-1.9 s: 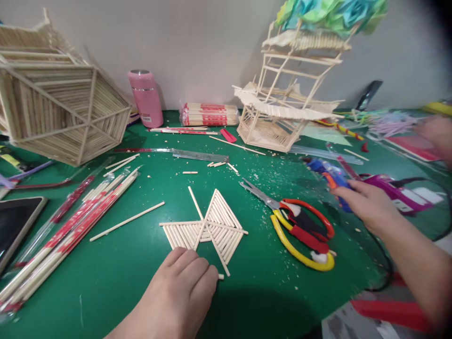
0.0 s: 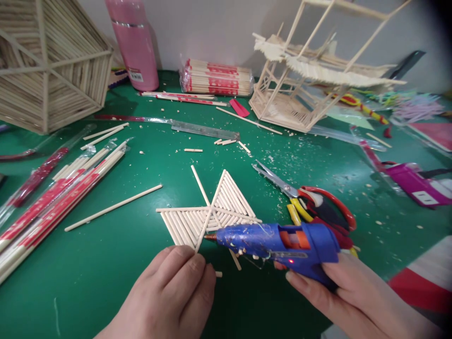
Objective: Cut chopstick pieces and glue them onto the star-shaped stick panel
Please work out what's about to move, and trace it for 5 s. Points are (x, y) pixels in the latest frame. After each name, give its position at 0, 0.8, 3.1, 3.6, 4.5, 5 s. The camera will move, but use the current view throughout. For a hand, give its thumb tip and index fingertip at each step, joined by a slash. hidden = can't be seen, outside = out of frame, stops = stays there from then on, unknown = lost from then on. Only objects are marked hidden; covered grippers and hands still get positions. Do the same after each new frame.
blue hot glue gun: (286, 245) (290, 242) hidden (285, 247) (287, 245) (319, 217)

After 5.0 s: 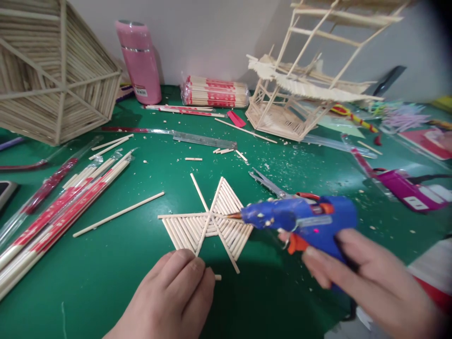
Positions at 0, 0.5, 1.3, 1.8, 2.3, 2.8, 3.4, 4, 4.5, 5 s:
blue hot glue gun: (311, 222) (334, 187) (338, 192) stops
short chopstick piece: (217, 277) (216, 268) (216, 263) (212, 240) (210, 239) (211, 238) (217, 238) (215, 235) (215, 236) (208, 238)
left hand: (206, 278)/(213, 279) (202, 273)/(215, 271) (200, 274)/(217, 264) (191, 257)/(201, 253) (192, 257)/(201, 255) (191, 256)/(202, 253) (188, 264)/(213, 240) (191, 258)/(212, 236) (189, 260)/(211, 237) (193, 257)/(202, 246)
right hand: (305, 249)/(309, 262) (336, 194)/(348, 191) (227, 260)/(223, 266) (226, 238)/(224, 250) (222, 236)/(223, 250) (224, 233)/(224, 245) (227, 237)/(230, 244) (231, 240)/(220, 245) (231, 240)/(224, 241) (222, 237)/(217, 244)

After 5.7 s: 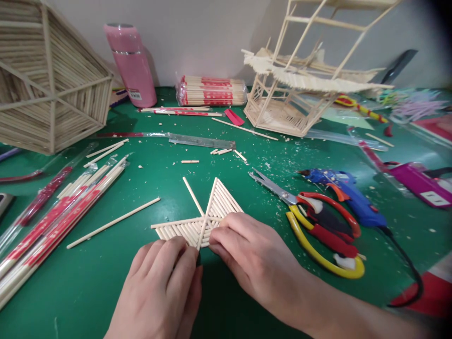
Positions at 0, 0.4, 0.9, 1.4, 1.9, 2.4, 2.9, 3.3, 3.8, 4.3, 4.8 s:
short chopstick piece: (205, 245) (205, 245) (215, 240) (213, 239) (214, 241) (205, 243) stops
left hand: (190, 265)/(199, 255) (195, 265)/(200, 255) (206, 250)/(213, 252) (209, 255)/(213, 247) (208, 254)/(210, 242) (194, 254)/(201, 250) (192, 249)/(201, 252) (191, 249)/(200, 252) (193, 248)/(201, 251) (191, 248)/(199, 254) (197, 247)/(200, 257)
right hand: (216, 242)/(211, 252) (216, 241)/(213, 251) (231, 241)/(225, 246) (232, 239)/(226, 243) (233, 239)/(224, 241) (217, 242)/(217, 252) (217, 237)/(218, 251) (218, 239)/(218, 251) (220, 239)/(219, 249) (224, 238)/(218, 251) (220, 238)/(218, 249)

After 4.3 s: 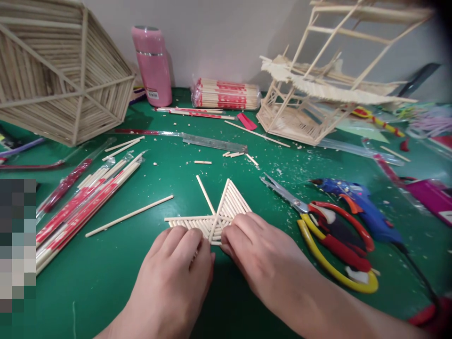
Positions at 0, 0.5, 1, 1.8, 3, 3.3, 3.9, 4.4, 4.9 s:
short chopstick piece: (216, 243) (217, 242) (218, 238) (223, 240) (223, 241) (225, 241) (221, 238) stops
left hand: (205, 247)/(210, 254) (211, 246)/(212, 257) (210, 254)/(216, 251) (215, 252)/(217, 257) (213, 248)/(214, 251) (221, 243)/(219, 252) (208, 244)/(212, 239) (204, 236)/(214, 236) (216, 241)/(223, 245)
right hand: (235, 240)/(229, 252) (231, 239)/(228, 250) (229, 239)/(229, 251) (238, 244)/(236, 247) (236, 241)/(234, 246) (279, 236)/(274, 232) (399, 222)/(393, 222) (336, 245)/(325, 210) unknown

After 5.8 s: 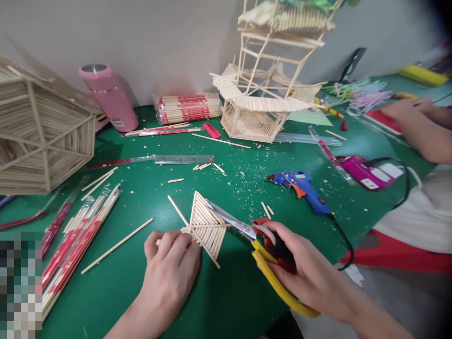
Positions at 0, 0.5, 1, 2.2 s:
red and yellow scissors: (263, 245) (256, 254) (260, 259) (257, 272)
right hand: (266, 256)/(254, 227) (269, 268)/(251, 238) (271, 273)/(254, 242) (262, 286)/(255, 269)

